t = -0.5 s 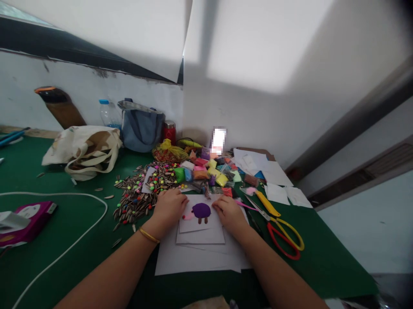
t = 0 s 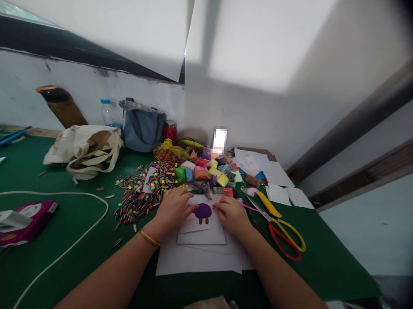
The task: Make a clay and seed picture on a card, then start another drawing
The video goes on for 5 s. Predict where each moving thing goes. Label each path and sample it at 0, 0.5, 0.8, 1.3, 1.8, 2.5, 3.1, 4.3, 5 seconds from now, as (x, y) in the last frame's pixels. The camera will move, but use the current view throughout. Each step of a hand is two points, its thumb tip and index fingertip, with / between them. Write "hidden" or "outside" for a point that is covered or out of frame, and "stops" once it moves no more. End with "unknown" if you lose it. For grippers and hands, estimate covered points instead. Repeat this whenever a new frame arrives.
left hand: (196, 206)/(195, 199) (200, 231)/(205, 200) (200, 231)/(205, 200) (201, 230)/(204, 199) (201, 231)/(204, 198) (201, 231)/(205, 198) (200, 231)/(203, 196) (197, 232)/(204, 195) (196, 234)/(202, 194)
right hand: (219, 209)/(212, 206) (220, 214)/(213, 211) (220, 214)/(213, 212) (221, 209)/(216, 207) (217, 211)/(215, 212) (220, 205)/(217, 208) (222, 209)/(215, 206) (208, 209)/(206, 212) (191, 216)/(191, 219)

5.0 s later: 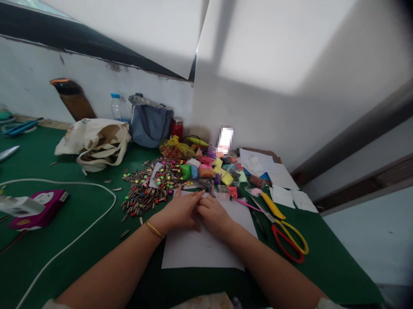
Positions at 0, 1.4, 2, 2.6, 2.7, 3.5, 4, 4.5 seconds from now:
left hand: (199, 229)/(207, 191) (200, 228)/(207, 194) (200, 228)/(207, 194) (200, 228)/(207, 194) (200, 228)/(207, 195) (202, 225)/(207, 193) (199, 212)/(207, 194) (199, 214)/(207, 195)
right hand: (195, 212)/(196, 215) (203, 219)/(195, 217) (204, 222)/(197, 219) (204, 221)/(196, 216) (204, 221)/(197, 216) (218, 205)/(212, 200) (221, 205)/(214, 193) (220, 205)/(212, 193)

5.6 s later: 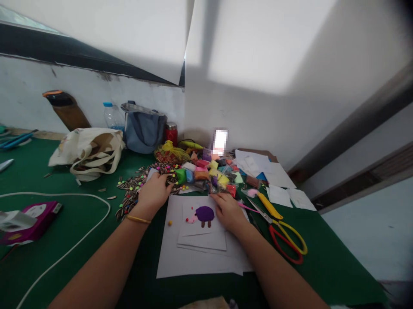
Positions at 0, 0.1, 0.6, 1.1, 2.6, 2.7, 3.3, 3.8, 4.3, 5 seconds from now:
handful of sunflower seeds with clay tips: hidden hidden (176, 175) (173, 177) (181, 197) (181, 198) (180, 201) (186, 206) (181, 198) (182, 198)
sunflower seed: hidden hidden hidden hidden hidden hidden (192, 188) (200, 188) (201, 203) (195, 213)
left hand: (172, 183)/(166, 178) (174, 179)/(166, 172) (173, 174)/(175, 175) (174, 166)/(174, 172) (183, 189)/(184, 192) (184, 189)/(185, 192) (186, 191)/(188, 191) (195, 194)/(191, 200) (187, 187)/(185, 192) (187, 187)/(185, 192)
right hand: (219, 206)/(211, 195) (219, 206)/(211, 195) (219, 207)/(211, 196) (217, 209)/(209, 197) (188, 193)/(182, 186) (188, 193)/(182, 189) (193, 188)/(193, 190) (202, 189)/(202, 189) (202, 206)/(201, 205) (200, 213)/(196, 214)

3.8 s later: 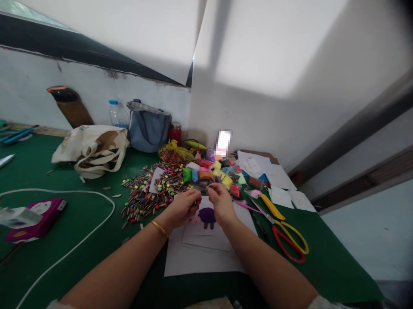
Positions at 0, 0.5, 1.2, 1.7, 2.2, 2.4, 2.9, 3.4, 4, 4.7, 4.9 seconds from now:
handful of sunflower seeds with clay tips: (194, 204) (187, 196) (188, 197) (188, 197) (188, 197) (190, 198) (200, 209) (191, 204) (199, 208) (190, 198) (189, 198)
sunflower seed: (207, 187) (207, 202) (201, 212) (201, 213) (200, 214) (200, 214) hidden hidden hidden hidden hidden
sunflower seed: hidden hidden hidden hidden hidden hidden hidden (199, 201) (206, 202) (209, 201) (207, 206)
left hand: (203, 193)/(198, 199) (194, 186)/(191, 191) (194, 186)/(191, 191) (195, 187)/(191, 191) (193, 184)/(193, 190) (196, 186)/(196, 193) (210, 197)/(207, 204) (198, 197)/(203, 193) (207, 198)/(206, 200) (196, 188)/(196, 192) (195, 187)/(195, 191)
right hand: (209, 188)/(208, 188) (208, 205)/(207, 204) (206, 212)/(201, 213) (205, 213)/(201, 214) (207, 209)/(202, 207) (211, 203)/(206, 200) (209, 204)/(205, 203) (229, 203)/(227, 202) (208, 207)/(208, 206) (211, 202)/(207, 199) (208, 204)/(208, 203)

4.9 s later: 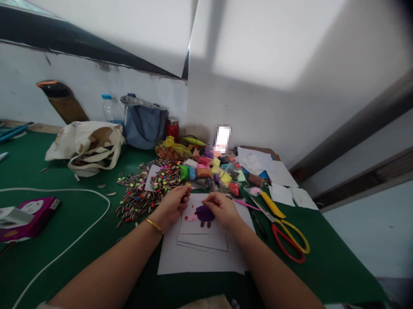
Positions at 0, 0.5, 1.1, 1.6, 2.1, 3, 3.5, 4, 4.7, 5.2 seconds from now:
handful of sunflower seeds with clay tips: (185, 197) (185, 196) (185, 197) (184, 197) (190, 207) (182, 194) hidden hidden hidden hidden
sunflower seed: (203, 204) (201, 214) (200, 215) (200, 216) hidden hidden hidden hidden hidden hidden
sunflower seed: hidden hidden hidden hidden hidden (213, 195) (204, 202) (199, 207) (198, 209) (197, 210)
left hand: (191, 185)/(191, 190) (191, 186)/(189, 190) (191, 186)/(189, 190) (191, 185)/(190, 190) (195, 186)/(202, 198) (190, 183)/(187, 190) (194, 188)/(192, 195) stops
right hand: (205, 203)/(205, 202) (205, 217)/(201, 219) (204, 216)/(202, 220) (203, 217)/(203, 221) (199, 208)/(194, 204) (217, 194)/(215, 194) (207, 203)/(204, 201) (201, 207)/(198, 211) (203, 207)/(197, 212) (203, 203)/(197, 202)

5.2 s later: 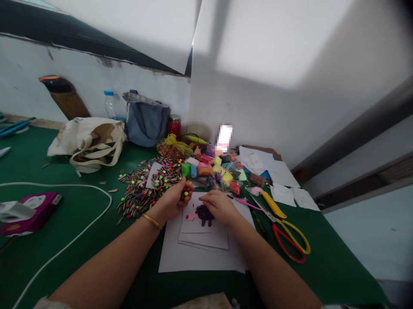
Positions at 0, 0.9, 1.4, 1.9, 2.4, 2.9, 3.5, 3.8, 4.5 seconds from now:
sunflower seed: hidden (201, 196) (202, 194) (201, 201) (199, 202) (198, 206) (198, 206) (198, 206) hidden
right hand: (204, 201)/(198, 201) (206, 196)/(202, 198) (207, 194)/(204, 193) (206, 202)/(200, 202) (204, 203)/(199, 206) (206, 204)/(199, 207) (206, 204)/(199, 207) (205, 204)/(198, 206) (196, 207)/(192, 201)

